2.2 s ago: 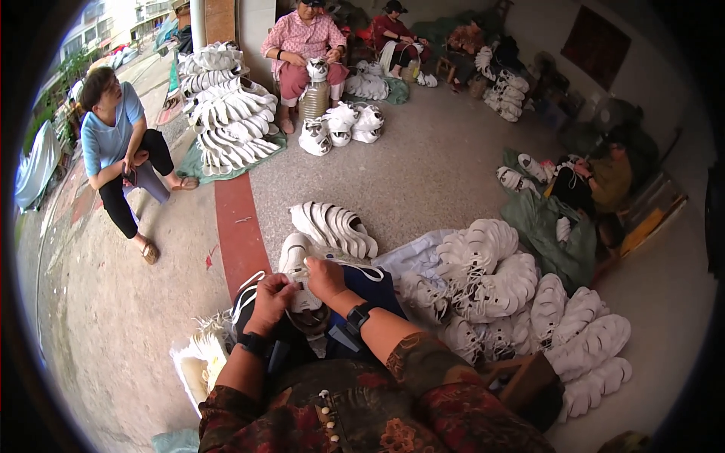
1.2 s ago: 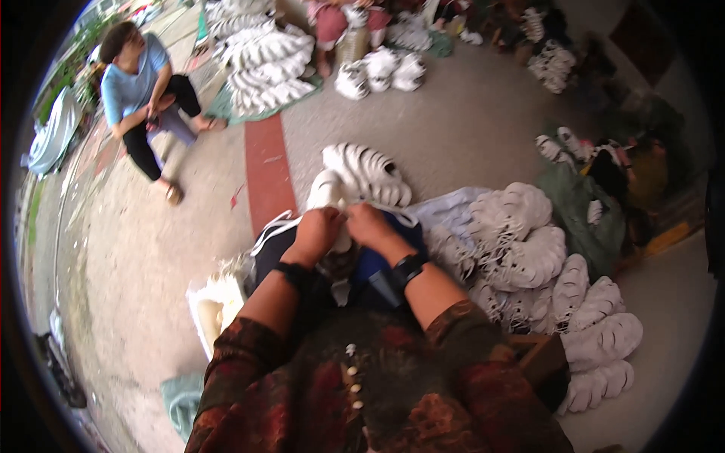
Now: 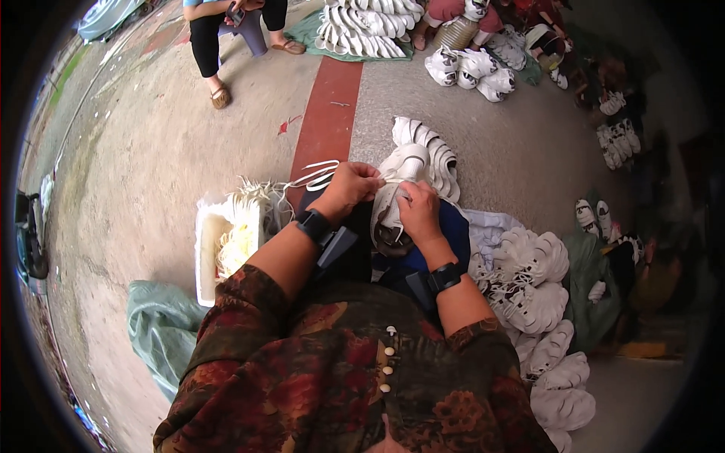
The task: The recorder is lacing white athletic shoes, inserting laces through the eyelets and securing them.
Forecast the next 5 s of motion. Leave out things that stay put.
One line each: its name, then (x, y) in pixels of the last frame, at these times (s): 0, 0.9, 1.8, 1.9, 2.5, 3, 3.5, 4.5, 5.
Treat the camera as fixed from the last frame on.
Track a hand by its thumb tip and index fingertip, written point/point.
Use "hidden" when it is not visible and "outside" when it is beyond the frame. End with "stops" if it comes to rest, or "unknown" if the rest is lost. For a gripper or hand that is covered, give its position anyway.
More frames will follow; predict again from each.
white athletic shoe: (397, 197) (392, 190) (386, 186) (391, 189) (398, 197) (394, 196) (393, 195) (402, 197) (402, 197)
white shoelace: (391, 180) (390, 181) (379, 182) (389, 182) (432, 192) (429, 209) (394, 190) (411, 188) (412, 186)
left hand: (383, 182)/(378, 182) (386, 184)/(378, 185) (379, 194)/(377, 190) (380, 192)/(376, 190) (405, 181)/(398, 179) (403, 191)/(397, 190) (252, 202)/(252, 200) (391, 176)/(392, 177) (397, 176)/(389, 186)
right hand: (399, 197)/(401, 187) (395, 191)/(394, 187) (386, 193)/(387, 192) (402, 192)/(403, 194) (496, 185)/(490, 192) (476, 197)/(472, 211) (515, 263)/(515, 263) (431, 185)/(434, 199) (436, 183)/(436, 185)

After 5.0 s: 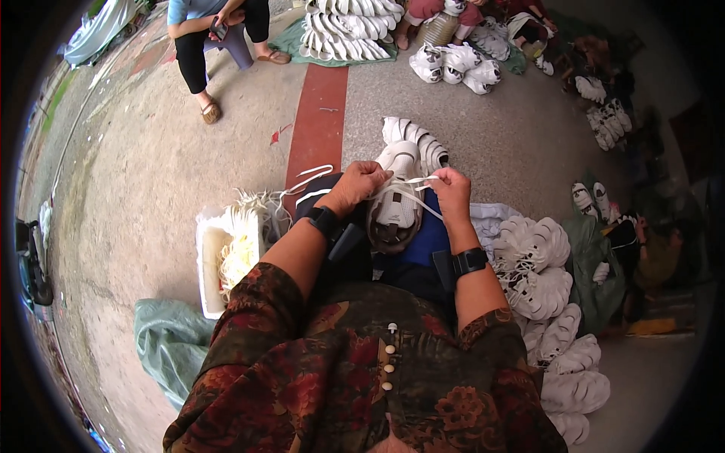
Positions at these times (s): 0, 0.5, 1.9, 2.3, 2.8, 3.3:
left hand: (389, 175)/(382, 186) (384, 176)/(380, 184) (308, 199)/(308, 200) (311, 188)/(303, 185) (258, 216)/(259, 216) (215, 267)/(215, 267)
right hand: (428, 179)/(429, 181) (430, 187)/(432, 190) (479, 218)/(481, 216) (481, 224)/(486, 225) (497, 250)/(496, 252) (498, 312)/(495, 314)

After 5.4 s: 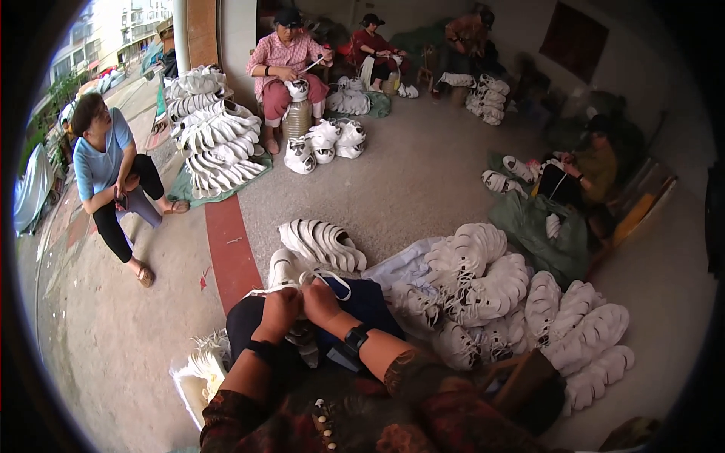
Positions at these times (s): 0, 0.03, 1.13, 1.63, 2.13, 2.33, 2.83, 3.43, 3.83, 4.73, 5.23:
white shoelace: (306, 280) (306, 279) (289, 286) (291, 282) (290, 288) (289, 284) (288, 288) (285, 289) (292, 288) stops
left hand: (300, 296)/(297, 300) (301, 296)/(298, 300) (279, 317)/(275, 321) (277, 290)/(275, 291) (282, 294)/(279, 291) (282, 292)/(279, 288) (295, 303)/(291, 303) (276, 306)/(277, 304) (277, 306)/(275, 303) (273, 302)/(275, 305) (283, 303)/(281, 300)
right hand: (306, 295)/(306, 293) (306, 294)/(306, 293) (300, 293)/(301, 293) (296, 290)/(297, 291) (296, 296)/(292, 293) (299, 291)/(292, 289) (298, 294)/(294, 292) (282, 303)/(281, 300) (295, 338)/(295, 337) (305, 307)/(299, 306) (309, 292)/(308, 294)

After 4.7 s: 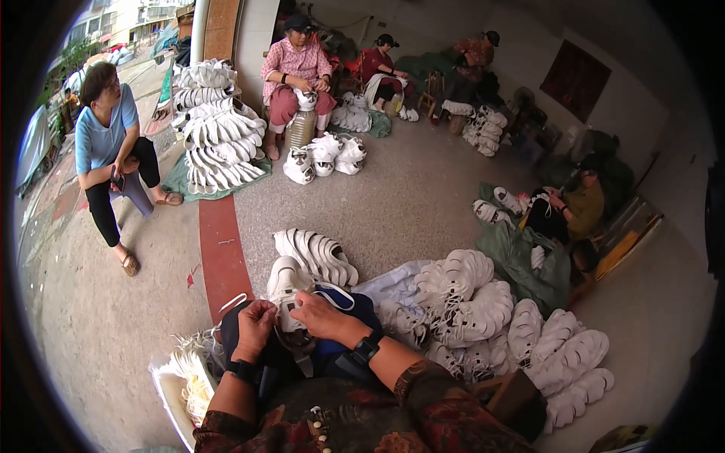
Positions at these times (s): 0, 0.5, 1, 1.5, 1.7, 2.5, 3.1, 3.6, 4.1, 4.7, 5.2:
white shoelace: (290, 296) (297, 294) (310, 306) (315, 309) (315, 313) (322, 315) (313, 306) (292, 303) (291, 305) (293, 308) (300, 305)
left hand: (273, 308)/(275, 311) (284, 310)/(282, 307) (287, 306)/(284, 308) (291, 306)/(290, 304) (285, 307)/(284, 305) (299, 307)/(297, 304) (296, 284)/(298, 287) (282, 318)/(285, 323) (284, 319)/(286, 323) (293, 324)/(295, 327) (288, 309)/(287, 307)
right hand: (305, 316)/(299, 314) (314, 301)/(312, 303) (328, 299)/(329, 301) (336, 302)/(336, 303) (336, 306)/(333, 306) (338, 305)/(336, 305) (324, 294)/(320, 294) (312, 304)/(312, 305) stops

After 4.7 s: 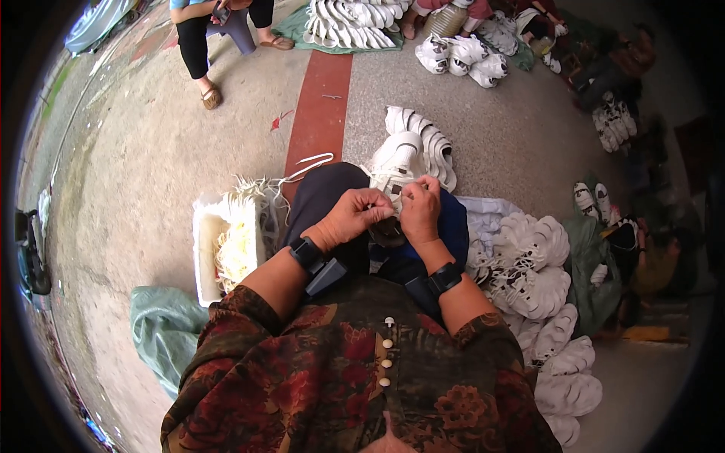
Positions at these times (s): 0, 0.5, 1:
left hand: (390, 210)/(388, 214) (387, 190)/(386, 187) (383, 194)/(385, 189)

